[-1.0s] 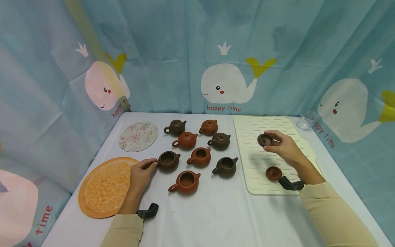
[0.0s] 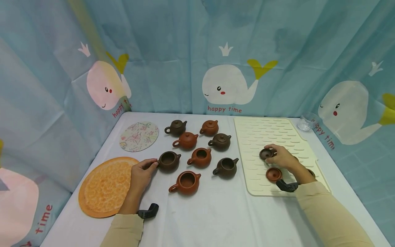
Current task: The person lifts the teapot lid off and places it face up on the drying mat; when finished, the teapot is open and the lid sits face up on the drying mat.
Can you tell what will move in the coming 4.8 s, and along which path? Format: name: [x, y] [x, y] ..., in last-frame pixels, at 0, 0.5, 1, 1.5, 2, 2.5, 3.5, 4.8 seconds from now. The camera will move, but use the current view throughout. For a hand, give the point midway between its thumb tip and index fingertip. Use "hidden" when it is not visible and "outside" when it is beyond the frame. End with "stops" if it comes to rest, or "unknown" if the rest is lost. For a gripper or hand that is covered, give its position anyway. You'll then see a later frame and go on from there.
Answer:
left hand: [152, 162] [152, 162] [151, 160] [150, 146] [158, 135] [183, 128] [208, 137] [209, 141]
right hand: [262, 155] [262, 156] [265, 148] [268, 137] [262, 128] [244, 124] [219, 132] [218, 134]

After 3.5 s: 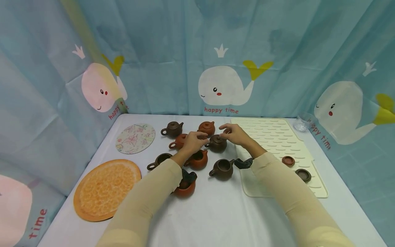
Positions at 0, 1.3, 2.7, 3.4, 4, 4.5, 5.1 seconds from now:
small dark brown teapot lid: [218, 139] [218, 137] [223, 131] [222, 131] [233, 126] [254, 122] [282, 128]
right hand: [216, 133] [215, 136] [220, 129] [217, 130] [228, 127] [250, 123] [279, 128]

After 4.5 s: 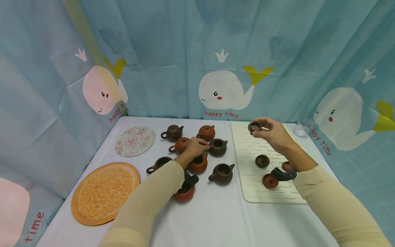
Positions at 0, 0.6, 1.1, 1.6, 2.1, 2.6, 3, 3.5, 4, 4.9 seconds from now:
small dark brown teapot lid: [254, 127] [282, 133] [289, 139] [292, 146] [290, 152] [289, 154] stops
left hand: [205, 147] [206, 147] [206, 147] [206, 147] [205, 147] [206, 147] [206, 147] [205, 143] [198, 134] [171, 139]
right hand: [250, 128] [278, 133] [286, 138] [288, 145] [286, 152] [286, 154] [287, 153] [292, 145] [287, 136] [262, 127]

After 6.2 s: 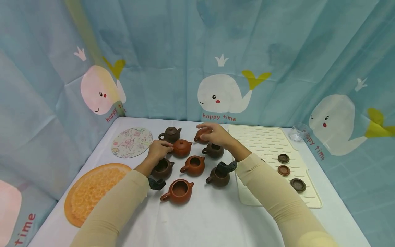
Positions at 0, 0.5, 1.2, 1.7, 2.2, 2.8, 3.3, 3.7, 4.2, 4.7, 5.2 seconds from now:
red clay teapot lid: [181, 144] [181, 144] [180, 144] [180, 145] [181, 143] [183, 139] [191, 136] [196, 135] [201, 131] [215, 128] [227, 129]
right hand: [194, 132] [180, 138] [176, 142] [176, 144] [177, 141] [182, 139] [190, 131] [194, 131] [196, 130] [211, 128] [224, 129]

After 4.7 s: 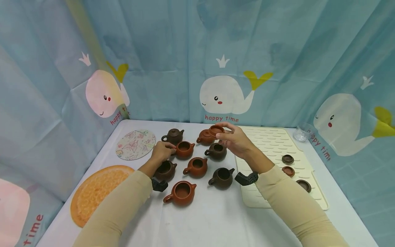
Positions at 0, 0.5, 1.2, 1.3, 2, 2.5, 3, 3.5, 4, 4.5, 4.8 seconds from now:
red clay teapot lid: [216, 130] [228, 130] [248, 134] [249, 134] [258, 140] [257, 145] [256, 148] stops
left hand: [170, 149] [171, 149] [171, 149] [171, 149] [171, 150] [171, 149] [171, 150] [171, 150] [170, 150] [171, 140] [175, 136]
right hand: [212, 130] [226, 130] [244, 134] [246, 135] [255, 140] [254, 145] [253, 149] [253, 149] [255, 146] [255, 135] [250, 129]

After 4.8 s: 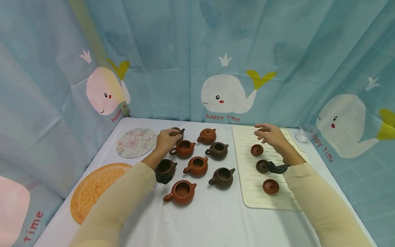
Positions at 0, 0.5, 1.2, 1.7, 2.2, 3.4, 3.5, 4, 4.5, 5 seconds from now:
small red clay teapot lid: [208, 132] [208, 132] [208, 132] [208, 132] [208, 132] [208, 132] [207, 132] [208, 130] [212, 125] [217, 121]
left hand: [176, 134] [188, 130] [196, 131] [198, 134] stops
right hand: [252, 129] [237, 122] [216, 119] [209, 123] [206, 126] [204, 131] [204, 131] [207, 130] [211, 121] [213, 118]

